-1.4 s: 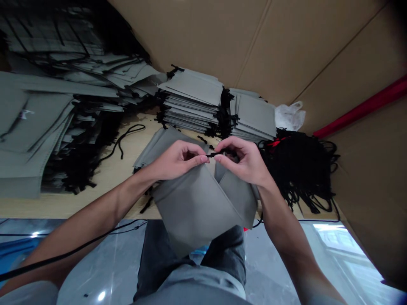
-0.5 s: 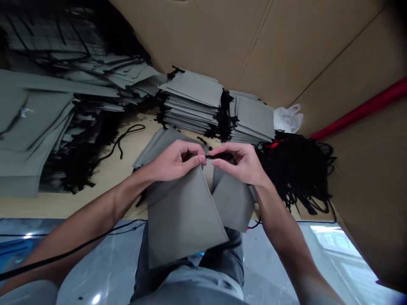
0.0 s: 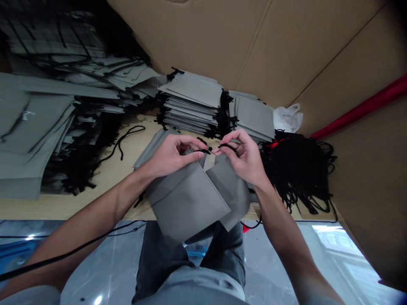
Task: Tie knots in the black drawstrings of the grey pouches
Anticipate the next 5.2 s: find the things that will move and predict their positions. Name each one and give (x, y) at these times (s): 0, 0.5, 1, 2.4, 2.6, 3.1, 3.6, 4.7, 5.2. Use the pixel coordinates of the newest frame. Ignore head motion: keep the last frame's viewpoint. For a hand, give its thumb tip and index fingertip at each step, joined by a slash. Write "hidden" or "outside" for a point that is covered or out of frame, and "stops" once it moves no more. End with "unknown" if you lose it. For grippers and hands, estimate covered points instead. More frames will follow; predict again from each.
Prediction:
grey drawstring pouch: (186, 199) (196, 196) (192, 196) (193, 197) (191, 197) (192, 198) (193, 198) (192, 198) (190, 204)
grey drawstring pouch: (231, 191) (233, 209) (231, 206) (235, 205) (235, 206) (234, 206) (235, 207) (235, 207) (239, 207)
left hand: (208, 156)/(207, 151) (206, 150)/(202, 146) (206, 155)/(206, 147) (209, 156)/(208, 150) (209, 156)/(207, 151) (209, 158)/(208, 152) (207, 154)/(205, 149) (206, 155)/(202, 148) (207, 159)/(201, 144)
right hand: (219, 149)/(225, 144) (209, 159)/(210, 158) (211, 156)/(206, 153) (211, 157)/(216, 153) (210, 158)/(214, 154) (211, 159)/(211, 151) (211, 159)/(212, 151) (211, 158)/(213, 151) (205, 162)/(203, 152)

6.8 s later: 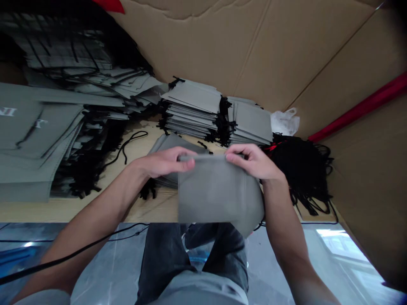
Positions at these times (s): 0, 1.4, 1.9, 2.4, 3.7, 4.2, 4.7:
grey drawstring pouch: (211, 190) (180, 162) (179, 162) (177, 167) stops
grey drawstring pouch: (253, 208) (244, 216) (234, 215) (255, 212) (282, 207) (267, 196) (250, 197)
grey drawstring pouch: hidden (220, 178) (220, 178) (220, 178) (231, 196) (226, 174) (215, 186)
left hand: (198, 161)/(198, 168) (170, 145)/(171, 139) (169, 144)/(159, 139) (168, 141)/(157, 136) (198, 137)/(206, 155) (199, 146)/(196, 155) (204, 151)/(210, 155)
right hand: (225, 156)/(225, 161) (209, 168)/(211, 170) (204, 169)/(201, 167) (237, 161)/(225, 159) (232, 163)/(231, 161) (242, 155)/(248, 153) (227, 164)/(228, 163)

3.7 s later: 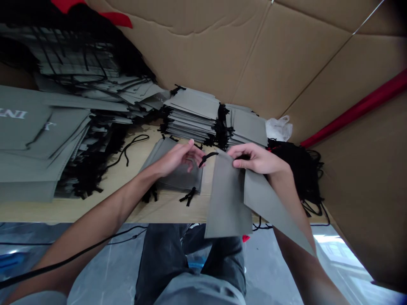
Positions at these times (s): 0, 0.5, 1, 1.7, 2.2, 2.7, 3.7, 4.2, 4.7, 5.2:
grey drawstring pouch: (275, 206) (261, 197) (246, 198) (240, 202) (246, 195) (242, 179) (260, 211) (265, 208) (245, 212) (234, 212)
grey drawstring pouch: (228, 197) (224, 176) (213, 188) (195, 193) (117, 100) (119, 107) (123, 123) stops
grey INTEX drawstring pouch: hidden hidden hidden hidden (249, 127) (248, 125) (202, 188) (208, 179) (193, 200) (190, 206)
left hand: (197, 141)/(205, 158) (198, 149)/(195, 158) (203, 154)/(209, 158) (204, 173)/(199, 171) (103, 112)/(80, 92) unknown
right hand: (229, 166)/(228, 164) (238, 158)/(244, 157) (224, 166)/(225, 166) (217, 169)/(213, 166) (232, 150)/(227, 154) (244, 143)/(248, 132) (213, 169)/(217, 172) (226, 168)/(231, 170) (212, 168)/(211, 163) (210, 165)/(212, 165)

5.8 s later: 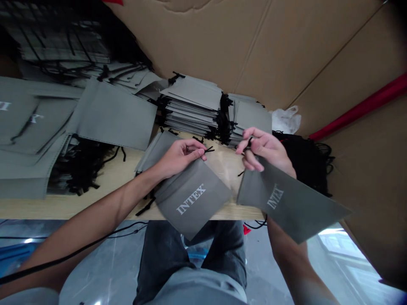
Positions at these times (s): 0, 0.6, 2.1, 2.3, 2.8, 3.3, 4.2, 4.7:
grey drawstring pouch: (289, 202) (233, 190) (237, 199) (237, 199) (234, 200) stops
grey INTEX drawstring pouch: (192, 197) (190, 197) (191, 211) (190, 211) (190, 212) (193, 209) (196, 206) (195, 210)
left hand: (209, 151)/(206, 151) (208, 153)/(201, 149) (202, 165)/(205, 167) (201, 166)/(203, 168) (201, 167)/(203, 167) (203, 166)/(204, 163) stops
right hand: (254, 140)/(247, 142) (208, 153)/(209, 153) (209, 164)/(206, 162) (208, 166)/(205, 163) (209, 167)/(206, 164) (209, 165)/(206, 160) stops

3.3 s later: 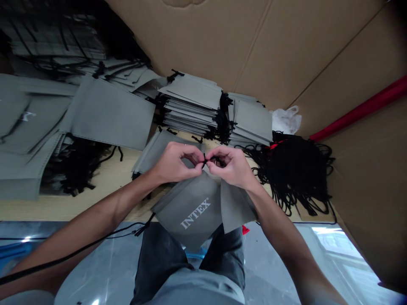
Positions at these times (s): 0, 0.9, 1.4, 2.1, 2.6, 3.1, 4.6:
grey INTEX drawstring pouch: (191, 211) (194, 208) (193, 212) (191, 210) (188, 205) (188, 201) (171, 198)
left hand: (202, 166)/(203, 164) (201, 163)/(203, 163) (200, 165)/(201, 162) (199, 161)/(201, 162) (200, 160)/(203, 160) (206, 161)/(205, 153) (206, 161)/(206, 157)
right hand: (207, 165)/(205, 160) (207, 163)/(206, 159) (205, 164)/(206, 159) (207, 163)/(206, 159) (207, 162)/(206, 158) (210, 157)/(211, 154) (208, 159)/(210, 154)

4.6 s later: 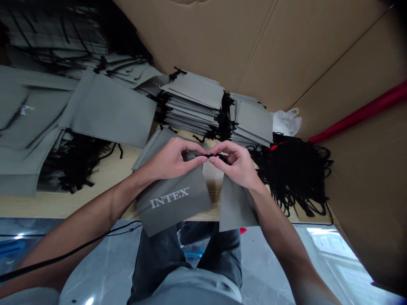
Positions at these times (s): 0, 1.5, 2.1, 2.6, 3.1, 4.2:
grey drawstring pouch: (237, 203) (238, 206) (239, 208) (221, 195) (224, 201) (219, 200)
grey INTEX drawstring pouch: (172, 197) (176, 197) (174, 200) (173, 194) (179, 194) (177, 203)
left hand: (208, 160)/(208, 157) (206, 163)/(201, 168) (209, 167)/(197, 171) (206, 154)/(206, 153) (207, 152)/(208, 152) (203, 157)/(206, 158)
right hand: (210, 159)/(212, 154) (205, 168)/(205, 160) (206, 166)/(207, 162) (218, 151)/(216, 149) (210, 160)/(212, 155) (211, 158)/(209, 155)

